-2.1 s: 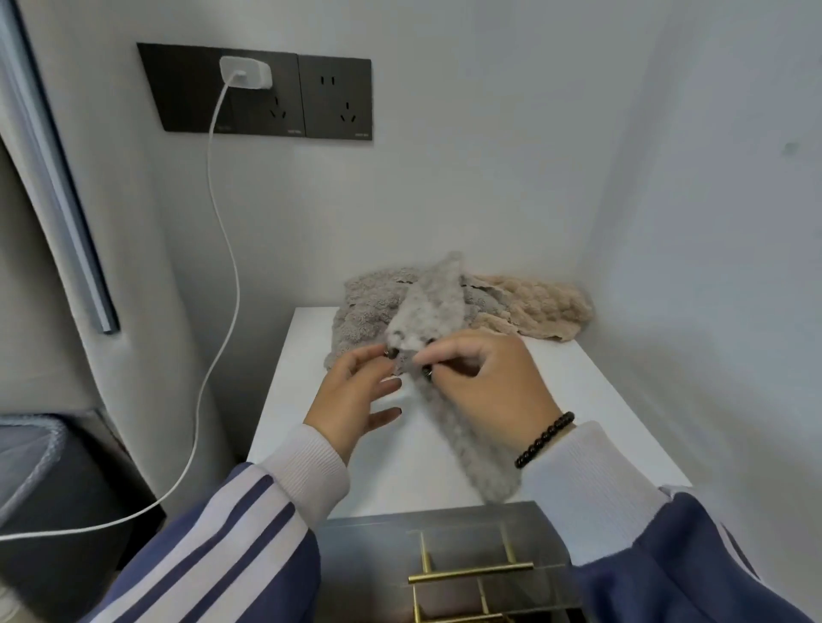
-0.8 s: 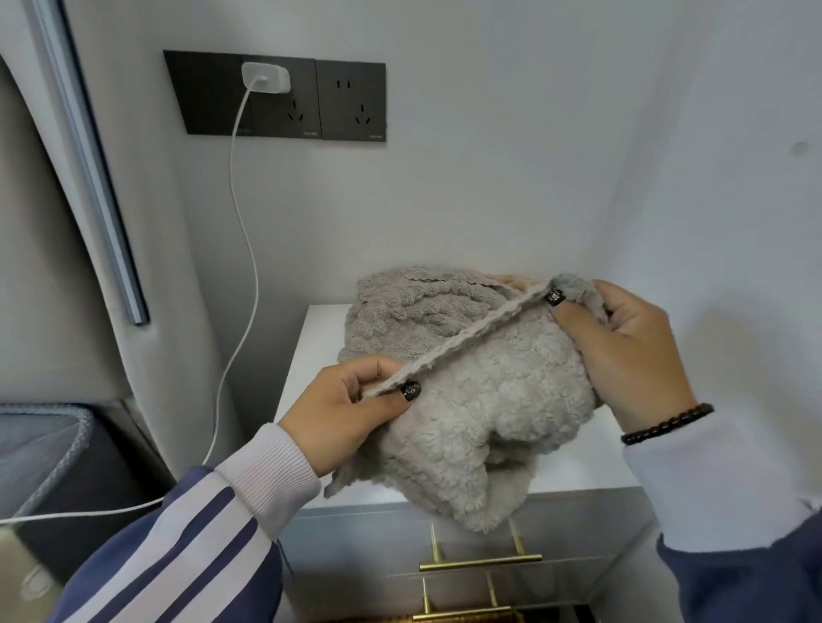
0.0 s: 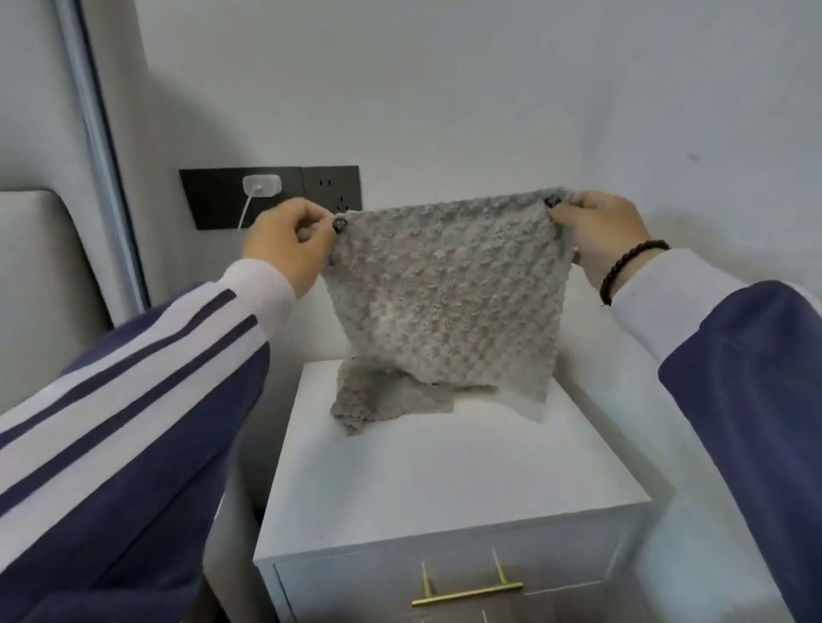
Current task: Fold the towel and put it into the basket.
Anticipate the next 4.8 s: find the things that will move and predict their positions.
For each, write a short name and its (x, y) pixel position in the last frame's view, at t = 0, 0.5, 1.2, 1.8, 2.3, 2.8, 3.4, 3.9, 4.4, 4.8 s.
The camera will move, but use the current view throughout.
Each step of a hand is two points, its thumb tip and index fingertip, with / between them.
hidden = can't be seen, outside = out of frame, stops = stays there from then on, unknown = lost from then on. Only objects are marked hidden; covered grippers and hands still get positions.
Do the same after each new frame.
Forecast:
grey textured towel: (452, 295) (433, 467) (423, 487) (416, 487) (426, 485) (435, 480) (435, 476) (421, 470) (438, 481) (443, 495)
left hand: (336, 219)/(337, 224) (355, 530)/(348, 547) (402, 433)/(400, 395) (372, 445)/(347, 407) (425, 471)/(392, 420) (419, 480)/(423, 453) outside/(420, 514) (388, 609)/(414, 513) (319, 554)/(357, 500) (343, 552)/(362, 535)
right hand: (549, 208)/(550, 222) (560, 504)/(551, 529) (423, 431)/(406, 403) (453, 441)/(468, 399) (438, 472)/(442, 425) (447, 450)/(445, 429) (477, 564)/(444, 473) (513, 500)/(474, 467) (560, 484)/(539, 476) (544, 503)/(551, 519)

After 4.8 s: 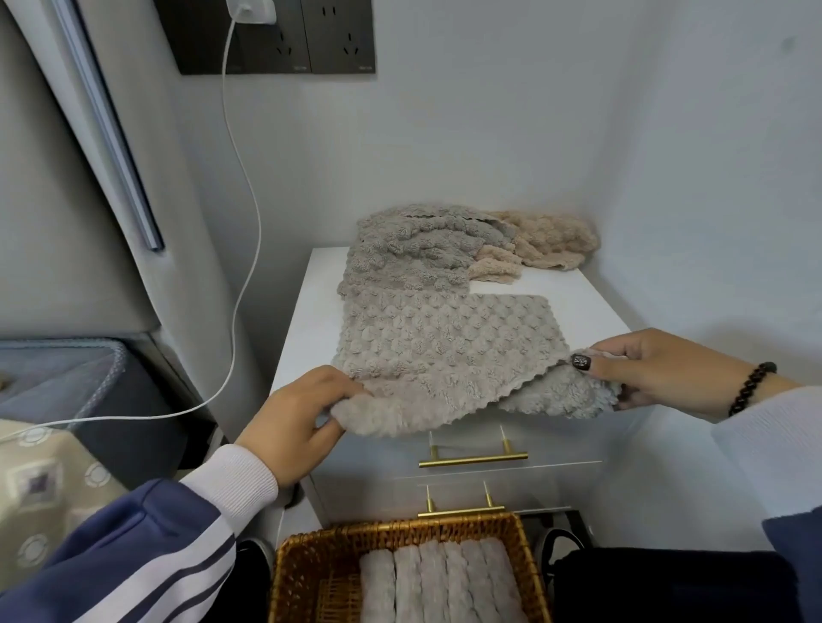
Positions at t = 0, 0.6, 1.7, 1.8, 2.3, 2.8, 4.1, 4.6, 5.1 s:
grey textured towel: (456, 362) (451, 349) (447, 340) (449, 336) (438, 343) (457, 341) (477, 374) (451, 352) (449, 363)
left hand: (352, 409)/(371, 397) (347, 304)/(341, 340) (370, 289)/(362, 282) (404, 305)/(403, 290) (417, 334)/(399, 295) (441, 379)/(437, 343) (407, 301)/(403, 263) (372, 267)/(349, 233) (397, 292)/(383, 299)
right hand: (566, 370)/(568, 391) (543, 309)/(567, 331) (517, 270)/(530, 255) (493, 282)/(483, 252) (454, 333)/(467, 294) (506, 311)/(509, 290) (461, 305)/(481, 295) (441, 270)/(452, 269) (431, 264)/(437, 278)

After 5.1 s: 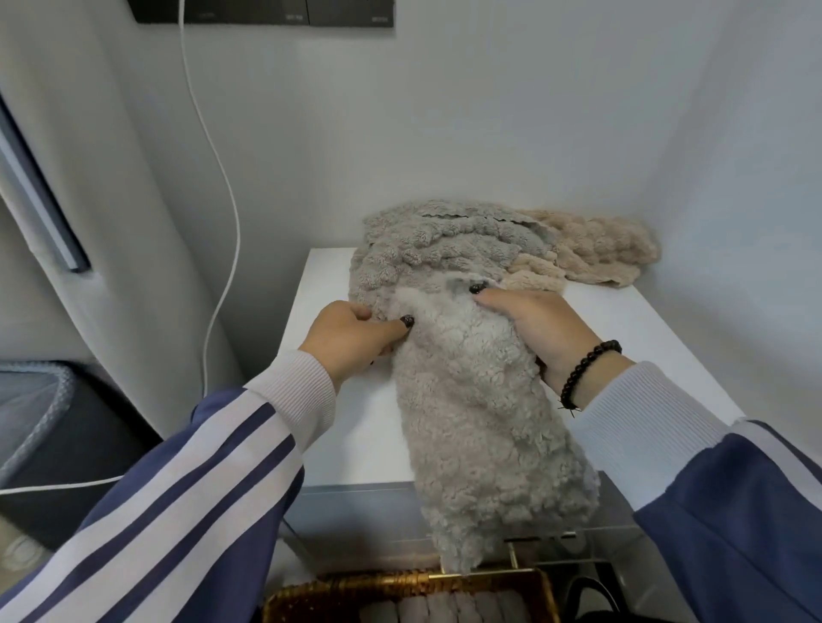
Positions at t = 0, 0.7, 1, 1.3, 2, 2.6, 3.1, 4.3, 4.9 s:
grey textured towel: (482, 417) (485, 408) (475, 358) (485, 370) (504, 399) (496, 404) (505, 410) (492, 411) (521, 387)
left hand: (414, 319)/(396, 327) (429, 280)/(422, 275) (416, 263)/(421, 246) (431, 312)/(442, 286) (461, 436)/(482, 388) (473, 452)/(477, 448) (451, 367)/(453, 370) (448, 374)/(469, 284) (502, 428)/(481, 350)
right hand: (461, 287)/(466, 302) (509, 279)/(515, 280) (510, 266)/(517, 254) (517, 285)/(516, 289) (551, 397)/(567, 388) (568, 435)/(568, 444) (572, 335)/(544, 327) (491, 374)/(477, 324) (564, 368)/(580, 365)

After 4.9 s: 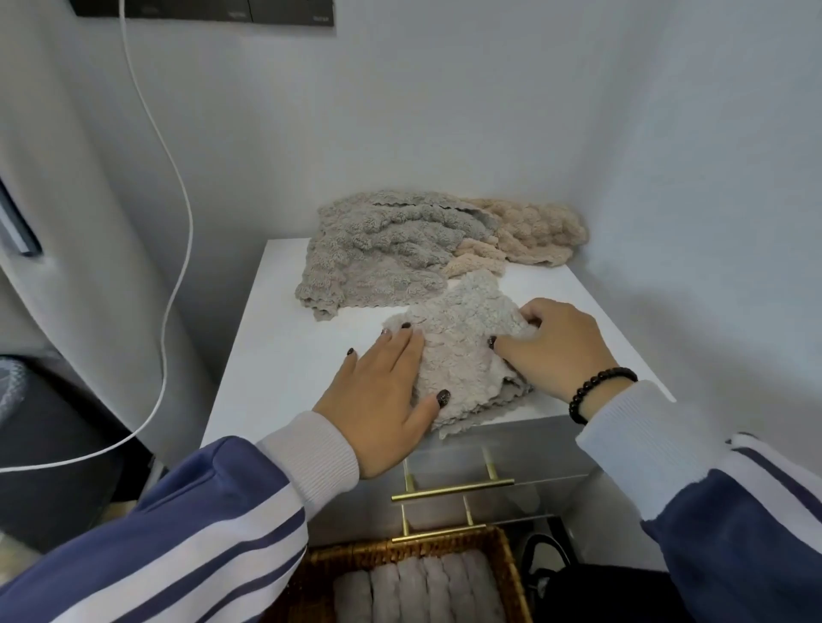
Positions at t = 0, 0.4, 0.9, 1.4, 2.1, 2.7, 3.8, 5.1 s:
grey textured towel: (460, 353) (441, 352) (472, 362) (482, 353) (427, 360) (441, 356) (333, 368) hidden
left hand: (442, 388)/(424, 322) (441, 392)/(411, 303) (457, 372)/(456, 306) (472, 383)/(465, 326) (406, 367)/(410, 341) (401, 334)/(398, 339) (319, 340)/(329, 332) unknown
right hand: (496, 335)/(511, 332) (462, 361)/(455, 298) (493, 350)/(485, 345) (488, 355)/(496, 328) (456, 393)/(425, 323) (434, 378)/(443, 311) (336, 383)/(351, 278) unknown

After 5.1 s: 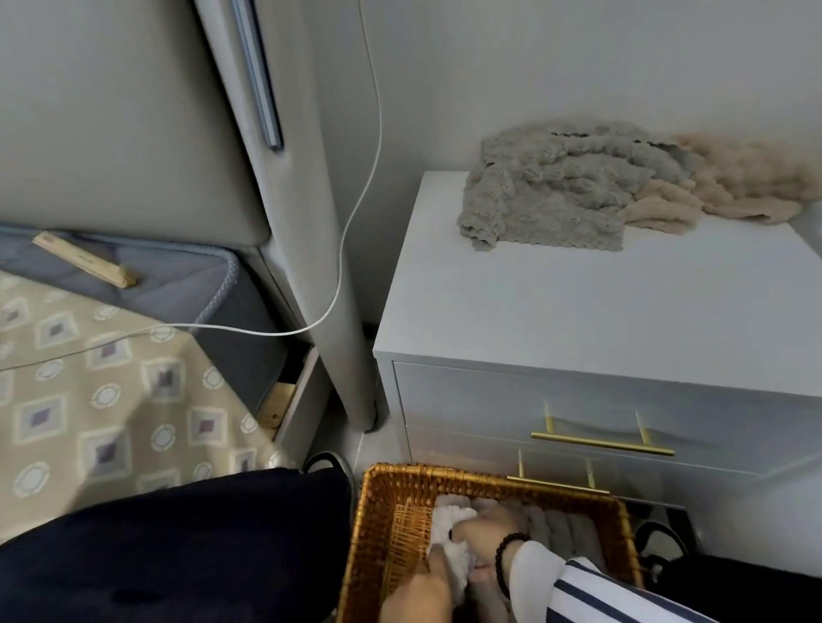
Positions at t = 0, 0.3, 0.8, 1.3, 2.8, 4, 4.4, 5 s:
grey textured towel: hidden hidden (415, 531) (431, 533) (465, 593) hidden hidden hidden
grey textured towel: (565, 185) (565, 185) (565, 185) (565, 185) (565, 185) (566, 207) (619, 287) (580, 349)

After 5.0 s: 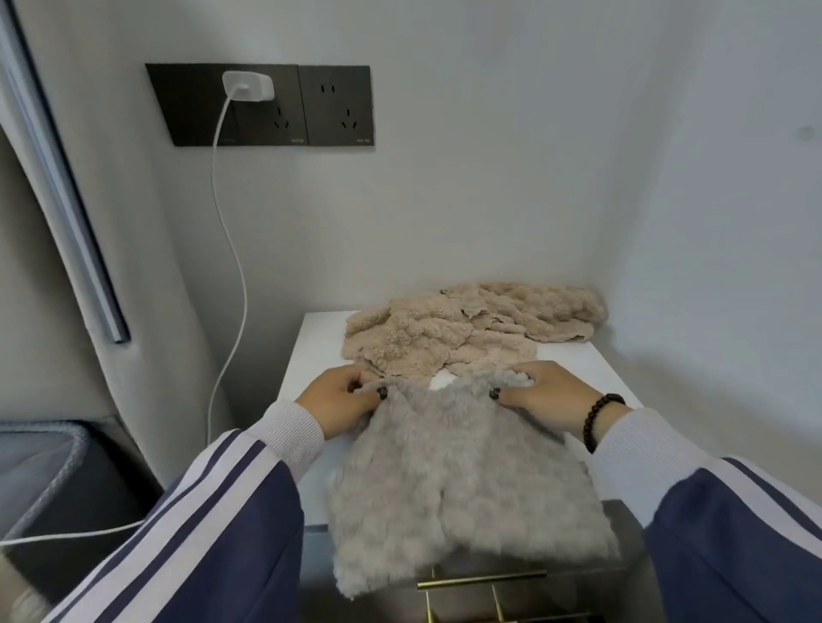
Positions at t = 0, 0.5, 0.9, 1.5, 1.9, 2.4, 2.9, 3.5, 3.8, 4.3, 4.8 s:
grey textured towel: (456, 475) (440, 412) (450, 425) (464, 352) (444, 464) (453, 481) (446, 471) (445, 465) stops
left hand: (380, 394)/(376, 400) (369, 326)/(358, 333) (406, 379)/(385, 392) (350, 400)/(362, 385) (363, 560)/(354, 575) (348, 446)/(345, 468) (349, 408)/(337, 424) (353, 395)/(340, 393) (426, 443)/(422, 397) (420, 479)/(414, 412) (384, 533)/(410, 480)
right hand: (486, 388)/(494, 394) (499, 331)/(505, 341) (494, 375)/(516, 371) (608, 382)/(592, 368) (599, 562)/(597, 573) (570, 464)/(572, 462) (534, 407)/(556, 433) (535, 400)/(547, 417) (515, 410)/(504, 367) (489, 464)/(502, 405) (496, 433)/(503, 386)

